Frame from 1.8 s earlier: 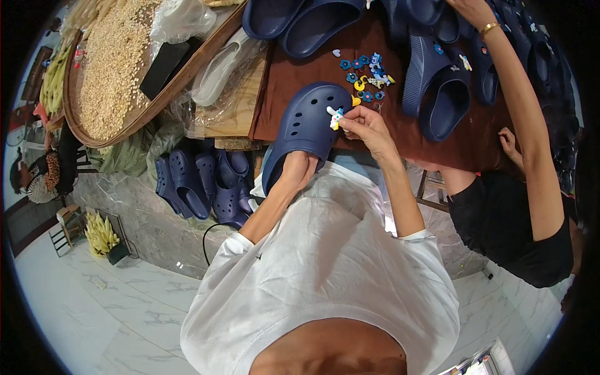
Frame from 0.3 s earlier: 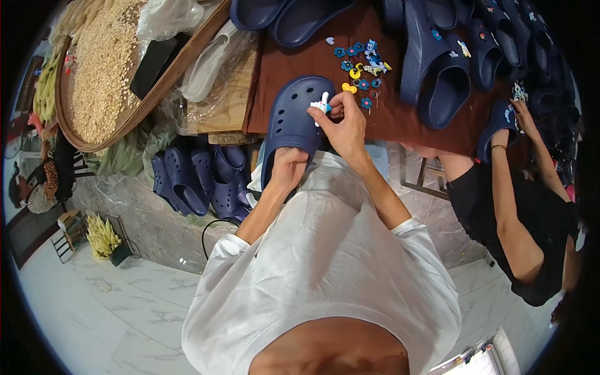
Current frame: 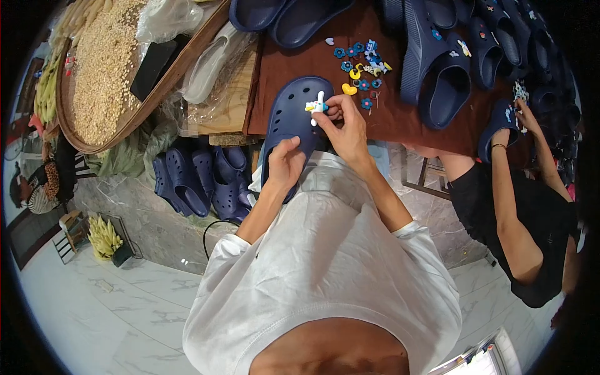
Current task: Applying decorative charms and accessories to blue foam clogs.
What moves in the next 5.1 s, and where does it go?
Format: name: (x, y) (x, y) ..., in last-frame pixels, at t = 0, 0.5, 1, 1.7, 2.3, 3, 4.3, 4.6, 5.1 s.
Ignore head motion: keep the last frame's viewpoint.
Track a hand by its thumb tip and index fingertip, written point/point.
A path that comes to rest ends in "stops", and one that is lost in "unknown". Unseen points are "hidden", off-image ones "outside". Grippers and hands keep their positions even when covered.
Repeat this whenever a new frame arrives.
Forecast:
blue flower charm: (367, 103) (367, 103) (367, 103) (352, 115) (318, 129) (315, 133) (317, 129) (314, 124) (317, 129)
left hand: (291, 139)/(300, 123) (287, 120)/(297, 115) (294, 130)/(298, 122) (309, 135)/(304, 119) (320, 137)/(311, 122) (315, 132)/(302, 123) (303, 125)/(295, 115) (276, 114)/(293, 98) (284, 123)/(294, 101)
right hand: (315, 114)/(330, 107) (350, 99)/(355, 86) (376, 102)/(374, 95) (354, 117)/(355, 110) (323, 131)/(323, 126) (326, 119)/(332, 99) (370, 104)/(374, 90) (371, 102)/(371, 96) (344, 104)/(350, 91)

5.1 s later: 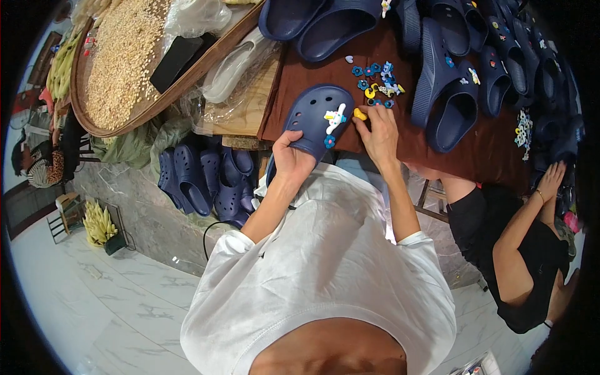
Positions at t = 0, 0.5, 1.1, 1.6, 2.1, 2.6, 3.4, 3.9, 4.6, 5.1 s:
navy foam clog: (311, 131) (301, 143) (303, 146) (298, 148) (294, 154) (300, 153) (305, 147) stops
white cartoon character charm: (336, 118) (341, 137) (344, 148) (341, 155) (336, 168) (336, 166) (342, 155) (345, 154) (351, 158) (350, 161)
blue flower charm: (330, 142) (333, 157) (330, 166) (326, 173) (316, 183) (317, 181) (324, 171) (327, 170) (334, 173) (331, 174)
yellow heart charm: (360, 114) (346, 115) (346, 128) (346, 135) (345, 149) (344, 143) (349, 135) (353, 133) (360, 143) (361, 147)
round gray charm: hidden hidden hidden hidden hidden hidden hidden (354, 121) (351, 137) (352, 140)
left hand: (299, 133)/(309, 112) (310, 146)/(320, 125) (311, 151)/(322, 135) (305, 157)/(318, 142) (301, 168)/(315, 145) (303, 163)/(318, 144) (309, 145)/(317, 135) (316, 142)/(325, 133) (329, 155)/(333, 138) (330, 161)/(334, 147)
right hand: (356, 121)/(363, 109) (345, 125)/(349, 109) (352, 127)/(351, 107) (350, 135)/(350, 111) (347, 153)/(346, 126) (345, 145)/(348, 120) (368, 106)/(377, 100) (359, 121)/(360, 115) (354, 138)/(356, 111) (352, 139)/(356, 113)

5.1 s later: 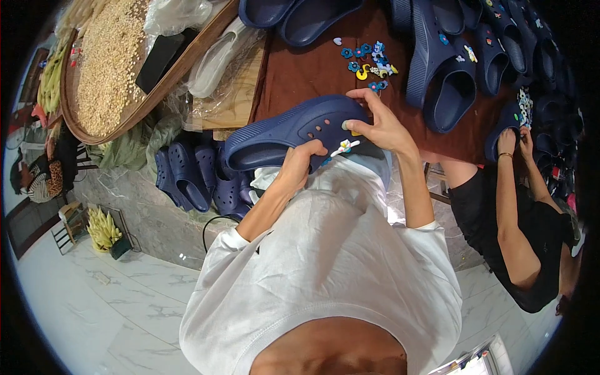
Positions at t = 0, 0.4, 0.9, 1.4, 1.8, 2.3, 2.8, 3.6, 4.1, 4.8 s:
navy foam clog: (296, 132) (295, 132) (303, 132) (302, 134) (309, 127) (309, 127) (307, 127) (303, 129) (306, 129) (315, 90)
white cartoon character charm: (345, 147) (342, 145) (341, 146) (340, 147) (348, 139) (349, 139) (349, 139) (350, 140) (351, 141) (338, 87)
blue flower charm: (326, 161) (323, 161) (321, 159) (320, 159) (328, 153) (328, 153) (328, 152) (329, 154) (330, 154) (327, 113)
yellow heart charm: (355, 132) (351, 129) (353, 124) (351, 126) (359, 119) (360, 120) (360, 119) (361, 121) (362, 122) (332, 60)
round gray charm: (346, 125) (340, 120) (338, 122) (337, 121) (344, 114) (345, 114) (347, 113) (348, 115) (348, 116) (315, 64)
blue Alice lettering charm: (378, 51) (378, 51) (378, 51) (373, 53) (370, 54) (366, 56) (348, 82) (322, 115) (324, 114) (291, 83)
left hand: (324, 148)/(327, 133) (314, 140)/(321, 121) (300, 127)/(310, 122) (299, 127)/(306, 123) (298, 121)/(311, 116) (298, 122)/(310, 117) (300, 119)/(312, 113) (316, 116)/(319, 115) (319, 116)/(318, 112) (282, 94)/(301, 84)
right hand: (346, 124)/(349, 97) (340, 125)/(343, 95) (341, 123)/(348, 98) (371, 59)/(374, 45) (373, 62)/(368, 56) (365, 57)/(370, 50) (361, 72)/(362, 60) (328, 116)/(333, 111) (362, 104)/(363, 96) (360, 124)/(375, 107)

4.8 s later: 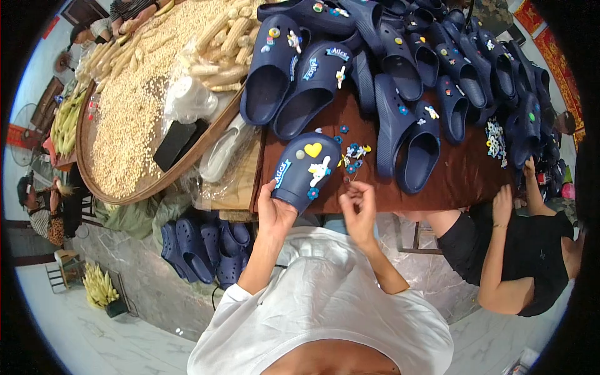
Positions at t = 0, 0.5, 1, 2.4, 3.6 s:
navy foam clog: (302, 175) (335, 137) (373, 55) hidden hidden
white cartoon character charm: (320, 171) (357, 120) (378, 23) hidden hidden
blue flower charm: (312, 193) (354, 146) (380, 38) hidden hidden
yellow heart charm: (313, 149) (347, 97) (370, 14) hidden hidden
round gray charm: (300, 154) (334, 105) (363, 21) hidden hidden
blue Alice lettering charm: (282, 172) (315, 129) (354, 37) hidden hidden
navy foam clog: (194, 251) (194, 251) (194, 251) (191, 245) (290, 203)
left hand: (275, 180)/(291, 171) (288, 160)/(314, 152) (279, 207)/(283, 199) (183, 242)/(191, 248) (286, 205)/(294, 197)
right hand: (340, 199)/(351, 183) (325, 188)/(337, 167) (369, 78)/(390, 68) (311, 201)/(307, 191) (346, 186)/(349, 177)

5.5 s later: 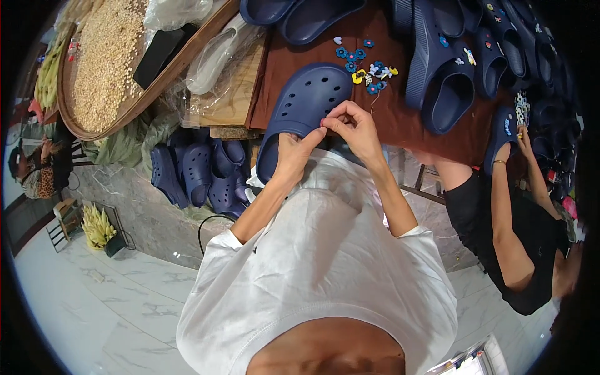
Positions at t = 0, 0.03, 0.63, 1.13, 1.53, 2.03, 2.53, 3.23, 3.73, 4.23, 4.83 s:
round yellow charm: (356, 78) (356, 78) (356, 78) (357, 78) (352, 93) (333, 110) stops
left hand: (323, 132)/(318, 117) (323, 132)/(318, 117) (322, 123)/(319, 112) (305, 110)/(309, 101) (305, 108)/(311, 102) (305, 113)/(312, 106) (316, 122)/(319, 119) (314, 120)/(319, 116) (313, 121)/(318, 118) (318, 123)/(321, 118) (316, 120)/(316, 111)
right hand: (325, 121)/(330, 119) (324, 121)/(331, 119) (330, 116)/(333, 116) (356, 83)/(364, 74) (355, 95)/(354, 91) (339, 109)/(337, 104) (339, 112)/(339, 110) (334, 115)/(335, 105) (337, 117)/(340, 110) (334, 117)/(335, 109) (337, 113)/(334, 103)

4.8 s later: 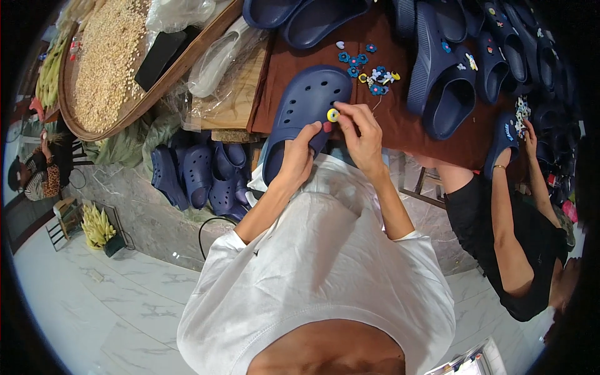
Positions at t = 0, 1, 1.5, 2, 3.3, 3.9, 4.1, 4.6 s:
navy foam clog: (304, 119) (303, 118) (302, 120) (300, 121) (300, 121) (291, 120) (291, 122) (295, 125)
small red charm: (327, 127) (327, 124) (329, 128) (327, 130) (326, 130) (325, 134) (324, 136) (318, 137)
round yellow charm: (333, 115) (333, 113) (335, 117) (333, 119) (333, 118) (333, 122) (331, 125) (327, 127)
blue flower charm: (376, 90) (334, 98) (336, 105) (353, 96) (373, 96) (373, 96) (373, 96) hidden
small round blue charm: (384, 90) (384, 90) (384, 90) (384, 90) (336, 107) (334, 111) (333, 113) (331, 116)
left hand: (317, 125)/(317, 116) (312, 121)/(318, 109) (314, 128)/(321, 119) (312, 128)/(317, 121) (312, 125)/(317, 117) (316, 131)/(320, 130) (313, 138)/(317, 132) (303, 133)/(309, 124)
right hand: (338, 118)/(336, 108) (341, 104)/(341, 96) (340, 106)/(344, 96) (350, 100)/(358, 94) (343, 107)/(340, 102) (339, 109)/(344, 107) (335, 114)/(343, 106) (332, 118)/(354, 93)

